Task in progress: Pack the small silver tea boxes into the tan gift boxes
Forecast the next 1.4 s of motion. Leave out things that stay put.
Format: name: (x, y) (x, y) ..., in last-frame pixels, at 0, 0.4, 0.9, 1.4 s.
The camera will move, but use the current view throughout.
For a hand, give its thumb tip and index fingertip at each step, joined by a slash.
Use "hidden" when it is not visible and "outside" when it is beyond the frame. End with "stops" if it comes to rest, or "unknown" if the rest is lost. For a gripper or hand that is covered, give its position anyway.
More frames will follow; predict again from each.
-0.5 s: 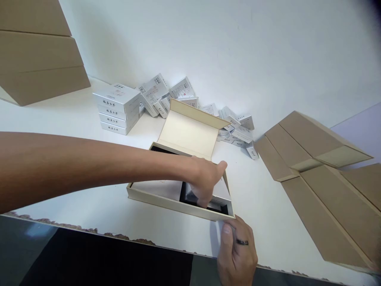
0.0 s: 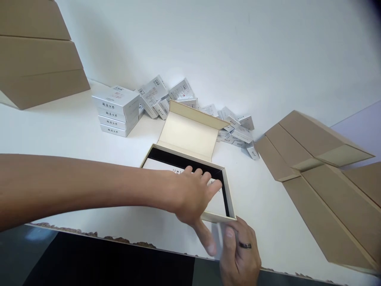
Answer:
tan gift box: (188, 165) (184, 166) (181, 167) (180, 165)
small silver tea box: (161, 167) (161, 167) (173, 189) (173, 188)
small silver tea box: (214, 200) (211, 196) (197, 197) (198, 197)
left hand: (211, 246)/(215, 190) (195, 229)/(211, 172) (161, 215)/(179, 180) (174, 221)/(182, 174)
right hand: (229, 230)/(223, 224) (248, 216)/(241, 210) (194, 216)/(186, 185) (198, 219)/(193, 202)

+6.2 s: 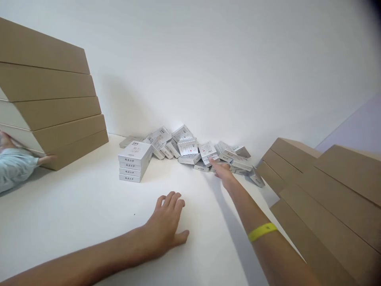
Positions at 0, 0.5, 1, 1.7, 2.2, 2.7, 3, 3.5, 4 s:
small silver tea box: (208, 153) (208, 153) (201, 243) (194, 259) (201, 263) (201, 267) (208, 280) (210, 275) (206, 280)
small silver tea box: hidden hidden (209, 225) (203, 236) (202, 237) (195, 239) (189, 246) (190, 241) (182, 236)
right hand: (212, 159)/(215, 161) (207, 152)/(211, 153) (211, 253)/(217, 222) (226, 264)/(221, 229) (203, 274)/(212, 230) (218, 279)/(219, 257) outside/(219, 257) outside/(230, 245) (220, 285)/(222, 255)

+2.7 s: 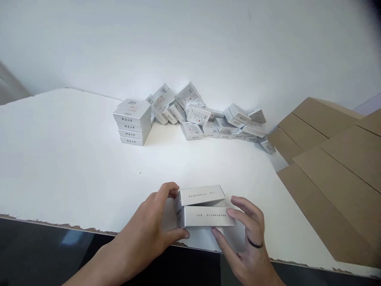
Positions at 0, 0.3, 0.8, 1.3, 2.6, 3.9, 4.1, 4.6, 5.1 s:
small silver tea box: (207, 217) (213, 226) (214, 223) (211, 226) (177, 220) (172, 227) (171, 229) (173, 229) (171, 234)
small silver tea box: (201, 195) (195, 200) (197, 197) (189, 192) (174, 200) (168, 205) (167, 207) (168, 209) (167, 214)
small silver tea box: hidden hidden hidden hidden hidden (184, 119) (184, 119) (195, 118) (189, 124)
left hand: (181, 226)/(179, 194) (188, 245)/(186, 191) (180, 215)/(182, 200) (200, 199)/(198, 177) (164, 224)/(162, 194) (160, 238)/(160, 206) (162, 237)/(161, 205) (160, 234)/(161, 202) (157, 243)/(157, 205)
right hand: (222, 226)/(226, 211) (220, 234)/(225, 211) (225, 231)/(236, 202) (224, 231)/(228, 209) (218, 142)/(222, 133) (186, 194)/(170, 199) (200, 178)/(198, 167) (191, 124)/(206, 114) (196, 133)/(199, 131)

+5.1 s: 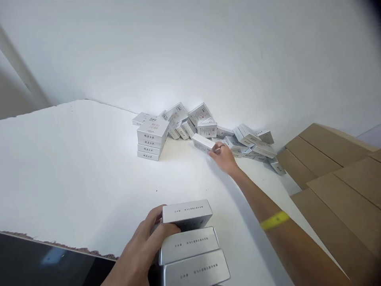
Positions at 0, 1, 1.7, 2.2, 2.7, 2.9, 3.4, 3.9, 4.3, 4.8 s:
small silver tea box: (195, 269) (191, 274) (197, 277) (200, 246) (202, 239) (199, 207) (196, 195) stops
small silver tea box: (189, 244) (193, 243) (199, 248) (202, 226) (207, 222) (203, 199) (199, 190) stops
small silver tea box: (187, 213) (195, 223) (206, 230) (207, 214) (219, 213) (212, 196) (207, 185) stops
small silver tea box: (204, 143) (201, 207) (201, 209) (203, 197) (214, 188) (213, 172) (206, 163) (196, 165) (209, 148) (203, 166)
left hand: (183, 280)/(181, 232) outside/(176, 194) outside/(188, 202) (184, 275)/(192, 193) (189, 223)/(204, 188) (186, 178)/(209, 183) (180, 171)/(199, 179) (196, 185)/(185, 144) (207, 168)/(192, 133) (195, 186)/(186, 162)
right hand: (209, 152)/(212, 149) outside/(218, 201) outside/(214, 202) (199, 272)/(211, 191) (203, 226)/(233, 193) (212, 185)/(223, 190) (223, 179)/(216, 184) (209, 185)/(215, 140) (214, 173)/(224, 123) (209, 188)/(211, 145)

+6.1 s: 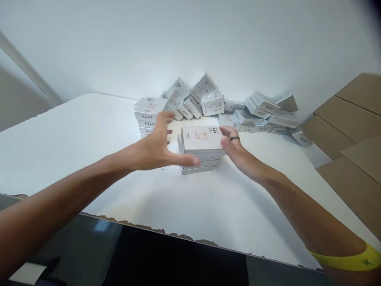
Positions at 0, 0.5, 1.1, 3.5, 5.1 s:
small silver tea box: (198, 168) (200, 168) (202, 195) (188, 148) (172, 140)
small silver tea box: (199, 163) (202, 164) (201, 170) (188, 141) (171, 134)
small silver tea box: (202, 156) (204, 159) (203, 157) (186, 132) (169, 126)
small silver tea box: (202, 138) (204, 143) (199, 144) (192, 122) (172, 115)
stack of silver tea boxes: (150, 115) (150, 115) (150, 115) (150, 115) (115, 112)
right hand: (211, 149)/(219, 124) (213, 141)/(209, 138) (209, 200)/(215, 144) (190, 112)/(190, 120) (169, 135)/(179, 129)

